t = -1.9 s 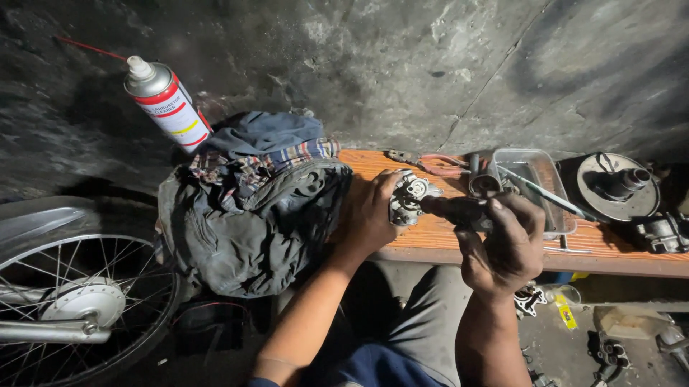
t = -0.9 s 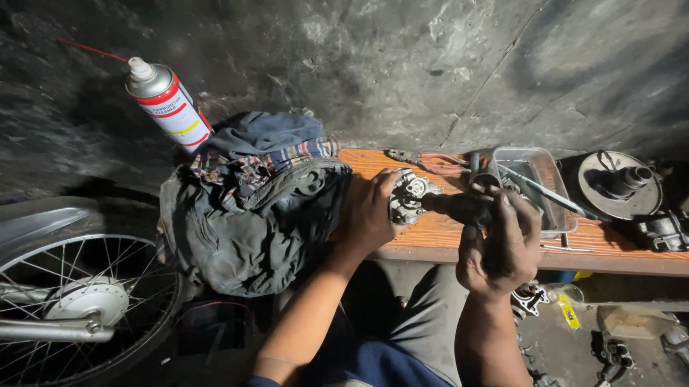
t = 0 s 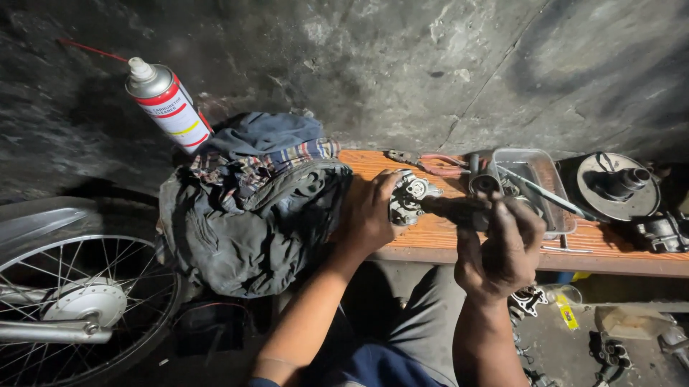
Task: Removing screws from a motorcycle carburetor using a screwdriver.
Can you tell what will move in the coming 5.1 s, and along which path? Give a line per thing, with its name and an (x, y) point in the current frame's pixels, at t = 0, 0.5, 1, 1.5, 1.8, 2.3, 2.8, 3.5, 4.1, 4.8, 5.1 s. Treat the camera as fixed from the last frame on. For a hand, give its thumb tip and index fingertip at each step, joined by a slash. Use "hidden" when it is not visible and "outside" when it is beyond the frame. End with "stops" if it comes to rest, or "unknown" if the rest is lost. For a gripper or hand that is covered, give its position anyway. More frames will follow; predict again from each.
black and red screwdriver: (456, 209) (457, 207) (457, 205) (458, 204) (454, 208) (454, 213) (448, 202) (442, 196) (447, 198) stops
left hand: (408, 213)/(401, 175) (408, 210)/(402, 175) (404, 213)/(401, 177) (403, 215)/(400, 173) (418, 217)/(399, 174) (412, 208)/(400, 181) (411, 203)/(398, 177) stops
right hand: (459, 226)/(498, 205) (468, 225)/(506, 199) (478, 229)/(510, 196) (470, 221)/(507, 192) (458, 225)/(493, 199) (457, 224)/(495, 197) (454, 210)/(496, 182) (447, 201)/(481, 171) (451, 205)/(482, 182) (453, 206)/(480, 178) (456, 198)/(485, 175)

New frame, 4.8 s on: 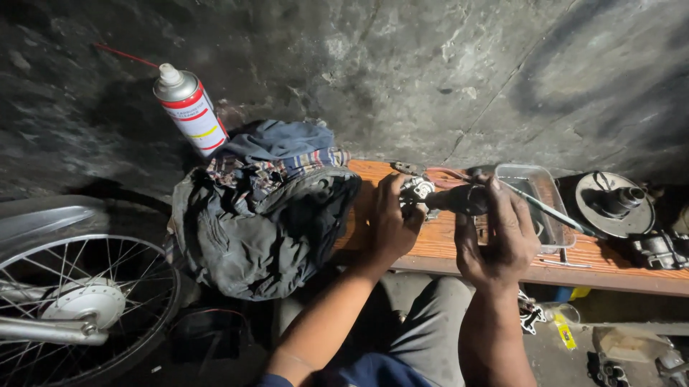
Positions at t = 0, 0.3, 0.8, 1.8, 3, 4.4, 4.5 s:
right hand: (466, 211)/(493, 184) (468, 204)/(497, 182) (466, 215)/(493, 188) (469, 213)/(508, 183) (470, 210)/(506, 182) (469, 218)/(497, 191) (478, 221)/(496, 193)

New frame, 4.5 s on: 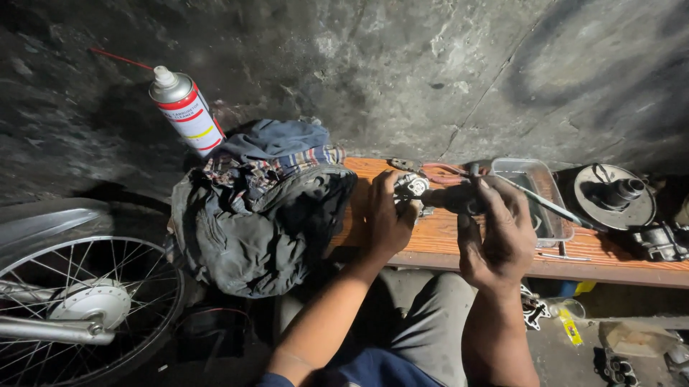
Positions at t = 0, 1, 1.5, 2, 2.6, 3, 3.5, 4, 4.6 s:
black and red screwdriver: (452, 199) (455, 196) (452, 199) (458, 195) (459, 196) (459, 196) (456, 194) (462, 198) (488, 201)
right hand: (465, 214)/(482, 185) (466, 209)/(497, 181) (470, 216)/(491, 182) (486, 210)/(506, 174) (466, 206)/(503, 176) (465, 203)/(502, 168) (459, 199)/(500, 167) (464, 200)/(496, 171) (499, 214)/(543, 184)

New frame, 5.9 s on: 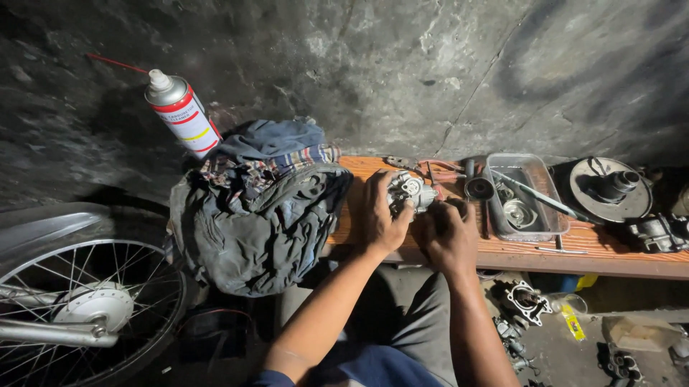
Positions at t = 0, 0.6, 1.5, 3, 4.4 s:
black and red screwdriver: (440, 201) (433, 187) (433, 187) (446, 200) (473, 226)
right hand: (426, 216)/(437, 206) (422, 212)/(422, 205) (423, 206)/(421, 203) (445, 219)/(465, 199) (479, 236)/(513, 226)

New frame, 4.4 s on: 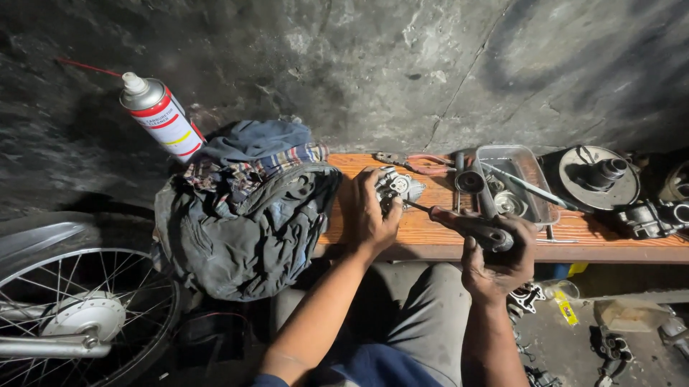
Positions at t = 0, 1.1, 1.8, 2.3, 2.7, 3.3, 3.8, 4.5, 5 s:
black and red screwdriver: (461, 223) (446, 216) (444, 217) (446, 214) (443, 215) (450, 211) (450, 214) (454, 198) (433, 199)
right hand: (468, 232)/(502, 221) (457, 228)/(498, 197) (449, 234)/(487, 208) (461, 227)/(495, 206) (457, 230)/(493, 207) (468, 224)/(499, 205) (467, 226)/(495, 204) (452, 205)/(480, 204) (423, 215)/(440, 213)

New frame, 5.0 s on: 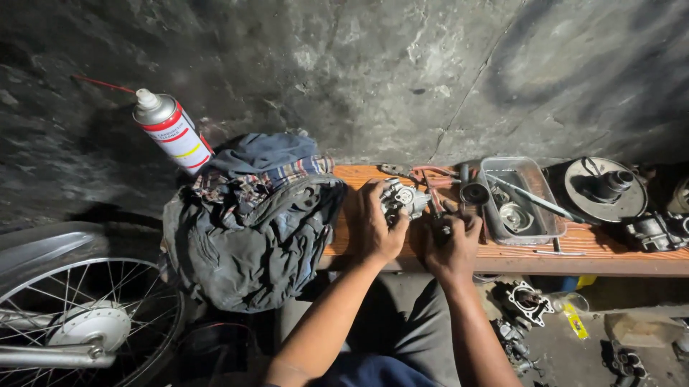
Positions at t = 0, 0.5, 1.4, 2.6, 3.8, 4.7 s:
small silver carburetor cover: (404, 197) (402, 196) (404, 194) (404, 198) (390, 222) (389, 217)
left hand: (404, 212)/(389, 187) (403, 210)/(389, 188) (403, 209)/(377, 200) (399, 204)/(394, 202) (395, 223)/(388, 218) (400, 215)/(395, 209)
right hand: (428, 227)/(445, 225) (418, 229)/(434, 219) (406, 211)/(408, 207) (404, 213)/(405, 212) (407, 228)/(412, 225) (417, 231)/(422, 228)

